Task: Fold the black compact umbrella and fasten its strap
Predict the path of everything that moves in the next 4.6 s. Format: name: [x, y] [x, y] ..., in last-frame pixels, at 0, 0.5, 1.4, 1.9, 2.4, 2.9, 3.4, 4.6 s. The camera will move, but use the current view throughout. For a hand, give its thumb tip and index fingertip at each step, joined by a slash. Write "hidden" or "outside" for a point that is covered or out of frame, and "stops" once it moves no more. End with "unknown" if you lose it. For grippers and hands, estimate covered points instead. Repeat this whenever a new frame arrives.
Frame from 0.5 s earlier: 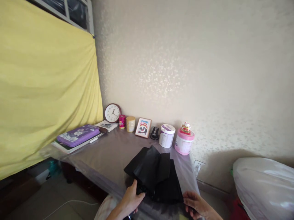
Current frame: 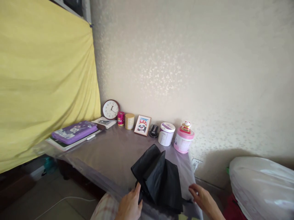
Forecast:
black compact umbrella: [157, 180] [156, 180] [159, 181] [158, 181] [159, 175] [160, 169] [157, 166] [150, 163]
left hand: [138, 200]/[140, 182] [138, 201]/[141, 182] [137, 200]/[138, 180] [137, 202]/[137, 181] [154, 151]/[155, 152] [162, 148]/[162, 152] [160, 146]/[158, 150] [152, 140]/[154, 147]
right hand: [188, 188]/[188, 191] [163, 165]/[153, 161] [164, 151]/[163, 148] [166, 150]/[166, 153] [166, 152]/[164, 153] [164, 150]/[162, 150] [161, 148]/[160, 151] [155, 142]/[154, 144]

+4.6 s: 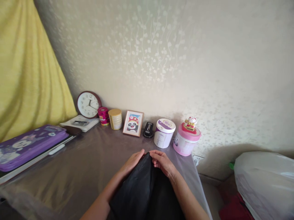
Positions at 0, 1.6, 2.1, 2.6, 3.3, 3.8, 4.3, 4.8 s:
black compact umbrella: [145, 189] [143, 210] [145, 205] [146, 209] [148, 215] [145, 211] [146, 215] [145, 218]
right hand: [150, 153]/[148, 154] [137, 216]/[130, 207] [140, 178]/[137, 176] [138, 175]/[139, 177] [173, 197]/[161, 195] [132, 177]/[128, 177] [132, 179]/[129, 179] [126, 202]/[123, 202]

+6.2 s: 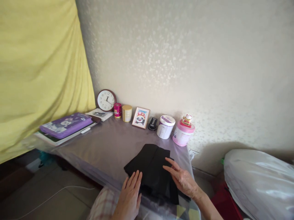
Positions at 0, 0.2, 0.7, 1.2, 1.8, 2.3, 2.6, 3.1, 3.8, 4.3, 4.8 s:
right hand: [174, 172]/[164, 167] [169, 169]/[163, 170] [144, 150]/[140, 150] [139, 154]/[137, 154] [138, 157]/[136, 157] [150, 147]/[149, 145] [140, 160]/[140, 161] [175, 160]/[169, 156] [167, 167]/[162, 165] [141, 151]/[138, 151] [139, 153]/[136, 152]

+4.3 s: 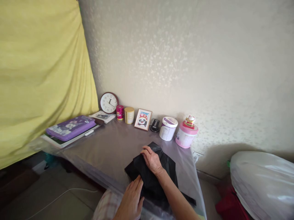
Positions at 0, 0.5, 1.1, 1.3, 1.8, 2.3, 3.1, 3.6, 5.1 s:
left hand: [139, 195]/[143, 177] [139, 195]/[146, 177] [138, 195]/[144, 177] [137, 195]/[143, 178] [138, 194]/[144, 176] [139, 193]/[143, 175] [138, 192]/[140, 175] [137, 193]/[137, 173] [134, 193]/[137, 173]
right hand: [144, 153]/[141, 153] [141, 155]/[139, 155] [152, 148]/[150, 147] [148, 156]/[146, 156] [165, 152]/[161, 150] [179, 186]/[168, 180] [145, 152]/[142, 151] [140, 154]/[137, 154] [157, 146]/[154, 145]

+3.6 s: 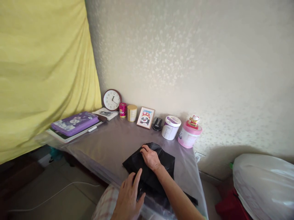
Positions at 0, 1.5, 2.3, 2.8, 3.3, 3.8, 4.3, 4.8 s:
left hand: [139, 190]/[140, 171] [136, 190]/[139, 170] [137, 191]/[139, 170] [138, 197]/[142, 176] [138, 198]/[144, 175] [138, 197]/[143, 176] stops
right hand: [143, 152]/[140, 152] [160, 145]/[157, 143] [169, 170]/[164, 170] [150, 152]/[146, 151] [144, 155]/[142, 155] [150, 167]/[146, 164] [153, 154]/[150, 152] [171, 151]/[167, 149]

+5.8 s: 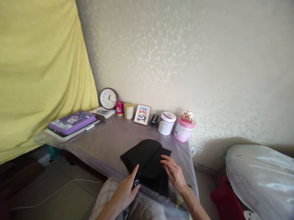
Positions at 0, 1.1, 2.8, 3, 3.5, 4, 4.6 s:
black compact umbrella: [147, 164] [146, 164] hidden hidden hidden [154, 167] [154, 169]
right hand: [166, 165]/[160, 162] [137, 149]/[136, 150] [171, 137]/[166, 139] unknown

